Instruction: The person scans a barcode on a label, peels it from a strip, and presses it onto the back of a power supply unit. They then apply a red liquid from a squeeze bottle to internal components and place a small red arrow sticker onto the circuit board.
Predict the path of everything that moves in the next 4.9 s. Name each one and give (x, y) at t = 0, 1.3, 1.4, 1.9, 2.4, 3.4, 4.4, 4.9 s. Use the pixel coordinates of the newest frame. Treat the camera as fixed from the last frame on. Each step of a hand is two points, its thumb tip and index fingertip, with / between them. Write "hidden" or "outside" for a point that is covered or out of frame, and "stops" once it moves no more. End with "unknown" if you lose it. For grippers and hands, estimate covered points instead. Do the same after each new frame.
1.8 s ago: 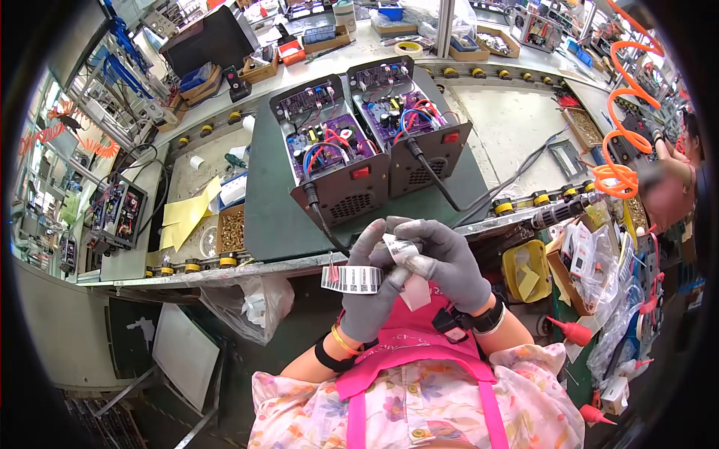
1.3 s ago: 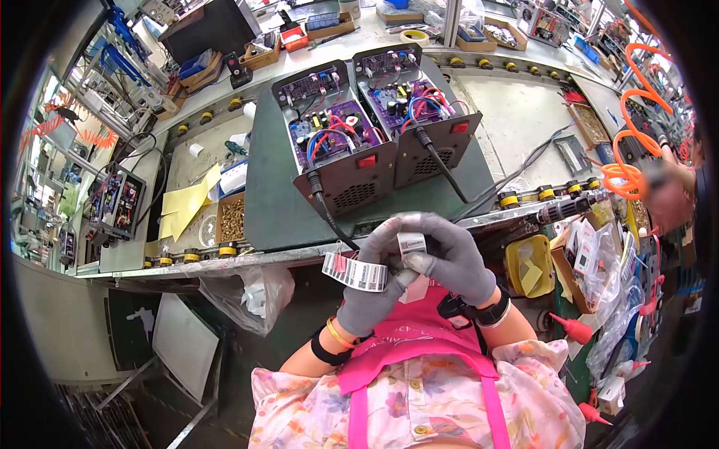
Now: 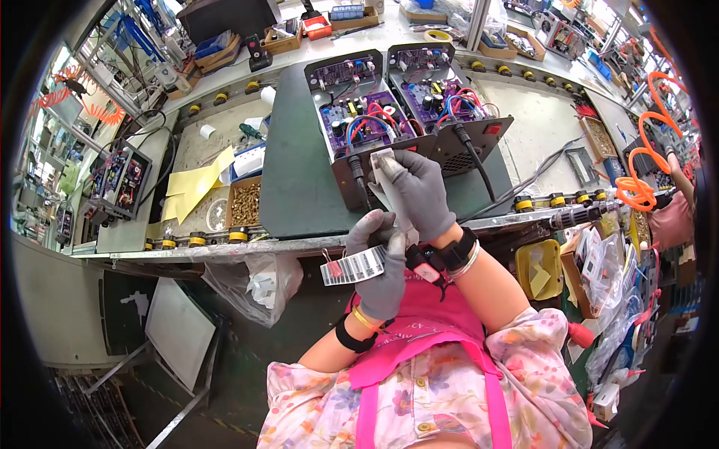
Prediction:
white barcode label strip: (376, 256) (375, 255) (375, 258) (442, 246) (438, 224) (436, 217) (429, 218) (453, 283)
left hand: (398, 240)/(374, 215) (400, 237)/(381, 213) (402, 239)/(385, 214) (484, 234)/(481, 209) (488, 203)/(478, 180) (490, 195)/(482, 172) (499, 201)/(493, 179) (477, 324)/(485, 309)
right hand: (385, 159)/(374, 161) (384, 163)/(379, 169) (404, 181)/(399, 176) (507, 163)/(498, 164) (488, 141)/(478, 136) (486, 129)/(475, 131) (490, 158)/(490, 162) (487, 295)/(490, 249)

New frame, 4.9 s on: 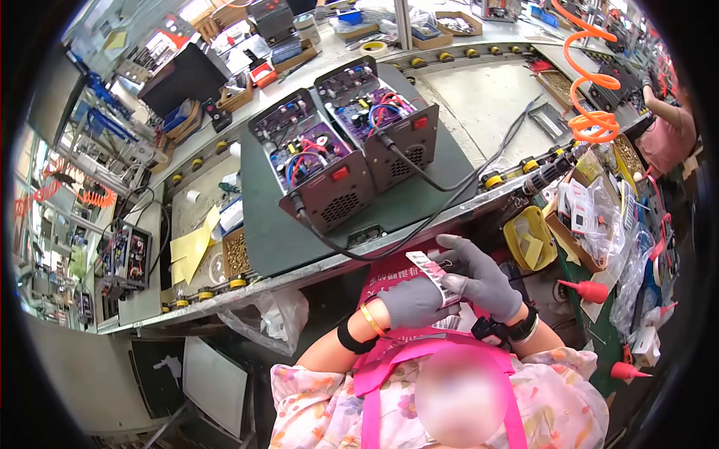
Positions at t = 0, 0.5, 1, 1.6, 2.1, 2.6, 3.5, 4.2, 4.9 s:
white barcode label strip: (435, 278) (496, 257) (584, 225) stops
pink rectangular sticker: hidden (596, 354) (596, 354) (583, 315) (339, 212) (305, 212) (305, 210) (318, 199) (318, 199)
left hand: (454, 312)/(462, 296) (471, 322)/(476, 271) (472, 308)/(482, 276) (468, 315)/(477, 286) (310, 271)/(304, 259) (310, 223)/(282, 207) (312, 219)/(287, 204) (303, 207)/(286, 205) (321, 193)/(301, 193)
right hand: (445, 282)/(442, 238) (548, 254)/(554, 238) (629, 325)/(621, 325) (580, 326)/(579, 324) (353, 210)/(356, 204) (317, 211)/(320, 203) (315, 210)/(318, 201) (335, 198)/(352, 192) (484, 270)/(473, 272)

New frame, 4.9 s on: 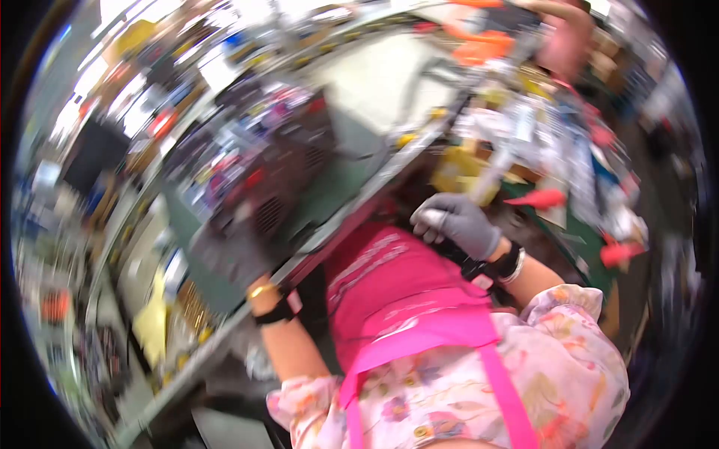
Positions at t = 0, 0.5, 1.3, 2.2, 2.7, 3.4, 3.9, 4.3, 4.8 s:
pink rectangular sticker: (584, 262) (584, 262) (585, 263) (325, 123) (295, 144) (294, 144) (297, 143) (296, 143) hidden
left hand: (243, 205)/(225, 213) (218, 223)/(206, 222) (215, 228)/(203, 224) (284, 234)/(270, 220) (324, 203)/(307, 176) (323, 192)/(304, 165) (322, 188)/(302, 163) (323, 192)/(307, 170) (317, 186)/(303, 167)
right hand: (427, 212)/(418, 221) (593, 281)/(565, 276) (590, 262)/(581, 267) (339, 122)/(340, 121) (307, 139)/(308, 132) stops

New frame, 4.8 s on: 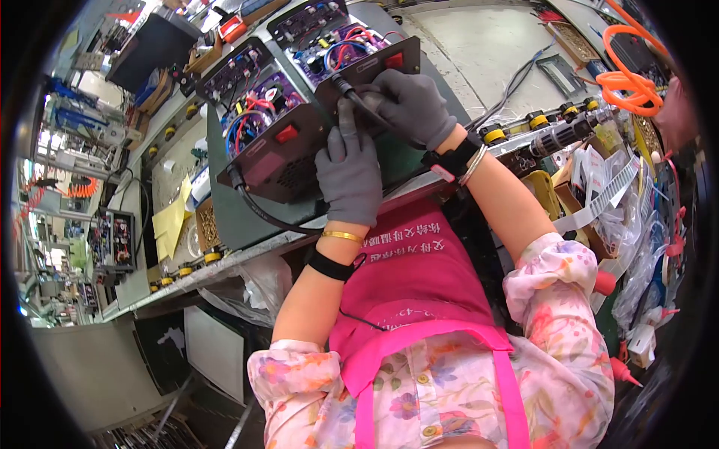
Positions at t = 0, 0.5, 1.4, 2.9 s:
open black power supply unit: (261, 121) (261, 121) (263, 118) (312, 148)
open black power supply unit: (343, 58) (343, 58) (341, 57) (278, 72)
left hand: (368, 157)/(358, 131) (378, 161)/(363, 131) (273, 195)/(265, 185) (217, 86)/(237, 84)
right hand: (365, 97)/(381, 90) (372, 96)/(368, 91) (373, 54)/(396, 62) (343, 183)/(367, 137)

